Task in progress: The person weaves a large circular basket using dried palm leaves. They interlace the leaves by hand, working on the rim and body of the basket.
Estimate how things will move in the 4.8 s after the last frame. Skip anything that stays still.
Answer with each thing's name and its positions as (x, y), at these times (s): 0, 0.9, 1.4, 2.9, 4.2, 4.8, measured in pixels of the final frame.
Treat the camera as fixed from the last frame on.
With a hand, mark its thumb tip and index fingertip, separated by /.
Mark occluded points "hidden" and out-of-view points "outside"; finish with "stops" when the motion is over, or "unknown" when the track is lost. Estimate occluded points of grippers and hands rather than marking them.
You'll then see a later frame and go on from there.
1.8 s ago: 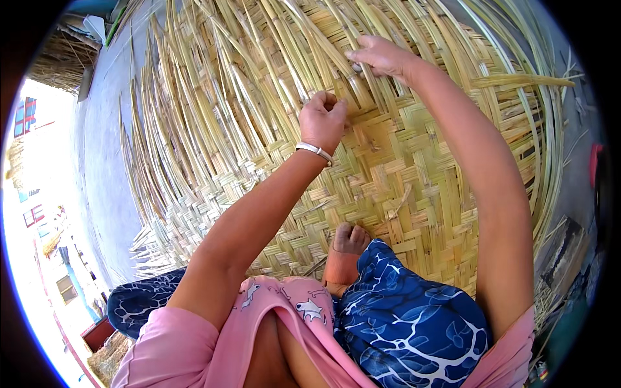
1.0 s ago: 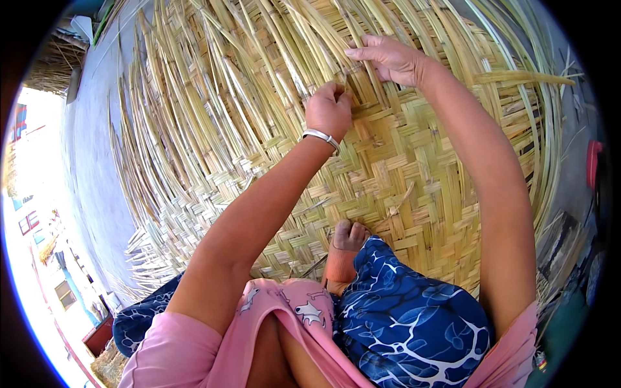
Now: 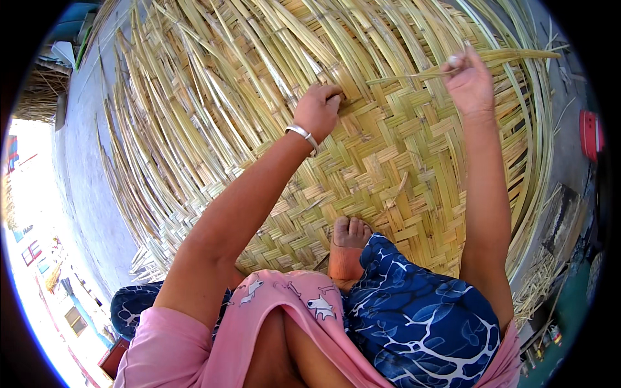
dried palm leaf strip: (427, 75) (440, 67) hidden hidden hidden (414, 72)
left hand: (337, 96)/(336, 89) (383, 76)/(375, 79) (374, 70)/(367, 76) (375, 70)/(369, 77) (378, 77)/(374, 72) (366, 88)/(368, 76)
right hand: (469, 51)/(463, 52) (424, 18)/(410, 21) (395, 46)/(397, 35) (366, 49)/(376, 43) (391, 53)/(391, 47) (409, 70)/(408, 64)

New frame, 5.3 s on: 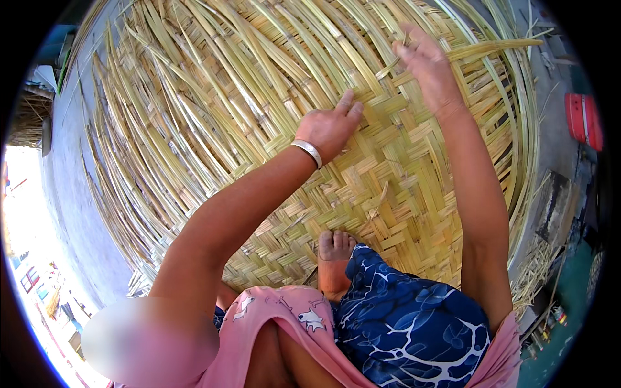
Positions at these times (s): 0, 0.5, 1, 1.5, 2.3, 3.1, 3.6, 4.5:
dried palm leaf strip: (390, 68) (496, 64) hidden hidden hidden hidden hidden hidden
left hand: (341, 125)/(354, 106) (400, 81)/(393, 67) (387, 57)/(378, 62) (380, 48)/(364, 43) (389, 46)/(381, 48) (377, 54)/(365, 53) (379, 32)/(381, 32) (404, 31)/(414, 35)
right hand: (401, 43)/(399, 42) (510, 53)/(503, 51) (408, 19)/(411, 17) (384, 31)/(380, 25) (383, 24)/(377, 22) (379, 27)/(381, 24) (387, 17)/(383, 22) (399, 8)/(402, 12)

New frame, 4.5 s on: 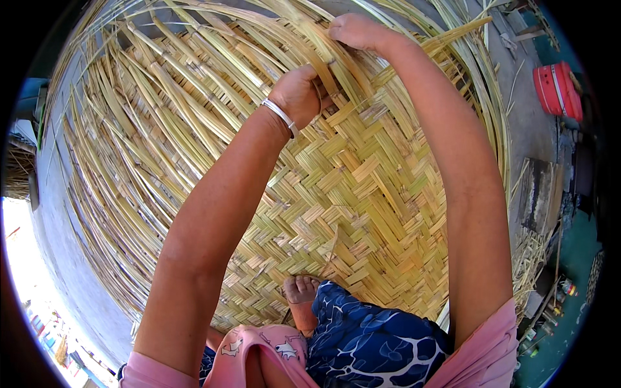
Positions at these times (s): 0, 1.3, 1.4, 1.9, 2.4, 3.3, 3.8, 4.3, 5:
dried palm leaf strip: hidden (379, 26) (384, 27) (411, 42) (410, 38) (411, 50) (411, 50) (411, 50) hidden
left hand: (326, 63)/(341, 62) (335, 69)/(344, 63) (330, 71)/(337, 63) (330, 135)/(318, 111) (337, 145)/(327, 118) (269, 259)/(272, 239) (262, 264)/(265, 246) (259, 264)/(263, 246) (260, 268)/(264, 239)
right hand: (326, 33)/(332, 36) (358, 43)/(368, 46) (369, 52)/(378, 54) (379, 66)/(390, 66) (379, 68)/(393, 62) (330, 139)/(318, 117) (383, 188)/(387, 168) (465, 217)/(472, 216) unknown

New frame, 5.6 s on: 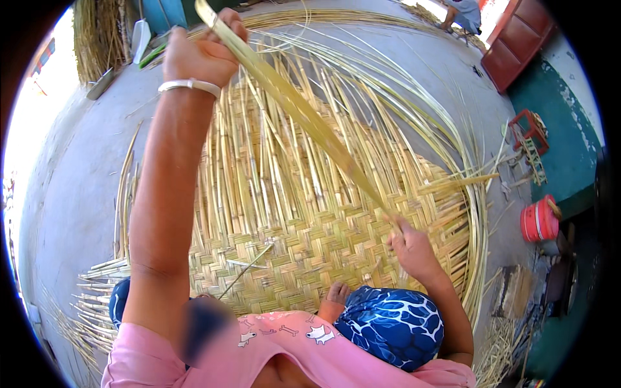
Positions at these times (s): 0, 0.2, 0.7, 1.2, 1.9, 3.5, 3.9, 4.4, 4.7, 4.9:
long dried palm leaf strip: (301, 112) (264, 102) (150, 203) (193, 257) (218, 221) (249, 229) (252, 232) (252, 227) stops
right hand: (394, 238)/(388, 223) (372, 267)/(365, 264) (345, 279)/(350, 276) (419, 212)/(422, 209) (233, 214)/(225, 210) (296, 187)/(300, 184) (303, 187)/(307, 181) (303, 191)/(299, 189) (291, 191)/(294, 190) (290, 191)/(295, 191)

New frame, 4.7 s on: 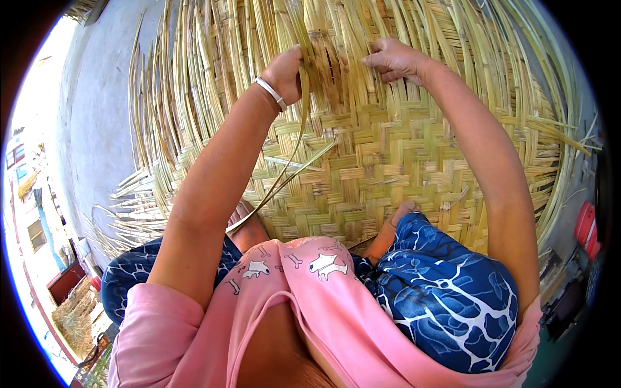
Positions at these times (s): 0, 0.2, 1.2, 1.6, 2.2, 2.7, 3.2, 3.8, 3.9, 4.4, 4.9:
long dried palm leaf strip: (305, 107) (301, 107) (308, 102) (351, 46) (415, 42) (404, 30) (456, 23) (479, 95) (479, 98) (415, 84) (397, 98)
left hand: (312, 46)/(332, 52) (300, 43)/(318, 52) (331, 59)/(347, 72) (349, 70)/(357, 66) (306, 83)/(305, 87) (303, 86)/(305, 89) (301, 84)/(303, 89) (288, 83)/(278, 93) (291, 85)/(280, 93) (304, 83)/(288, 88) (310, 101)/(295, 102)
right hand: (362, 60)/(367, 59) (361, 61)/(367, 61) outside/(336, 13) outside/(361, 1) (484, 45)/(478, 42) (419, 5)/(414, 8) (445, 13)/(432, 18) (528, 100)/(525, 94) (534, 109)/(531, 103) (443, 79)/(437, 72) (441, 88)/(435, 83)

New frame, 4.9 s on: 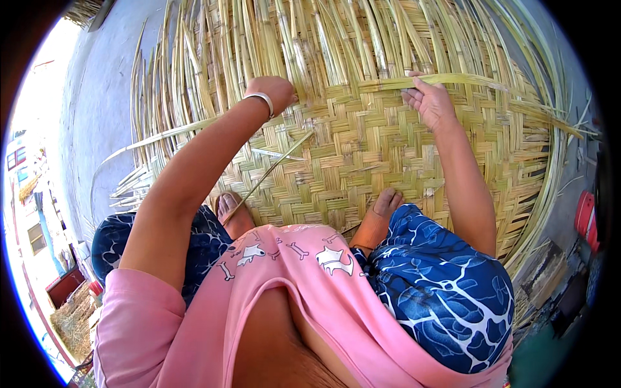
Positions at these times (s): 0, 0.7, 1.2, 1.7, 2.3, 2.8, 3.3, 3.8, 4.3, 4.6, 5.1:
long dried palm leaf strip: (369, 86) (388, 81) (276, 103) (276, 105) (421, 73) (424, 85) (444, 76) (275, 97) stops
left hand: (293, 98)/(280, 100) (386, 90)/(367, 87) (377, 73)/(364, 77) (374, 86)/(372, 75) (367, 77)/(366, 72) (370, 80)/(369, 74) (429, 89)/(413, 84) (413, 73)/(408, 76) (413, 72)/(408, 77) (412, 75)/(406, 76) (406, 68)/(399, 73)
right hand: (416, 78)/(411, 74) (426, 6)/(420, 23) (372, 39)/(383, 43) (392, 30)/(386, 32) (530, 78)/(515, 69) (484, 86)/(481, 84) (495, 51)/(471, 54) (416, 31)/(414, 28) (408, 46)/(403, 44) (409, 58)/(408, 51) (405, 54)/(406, 49)

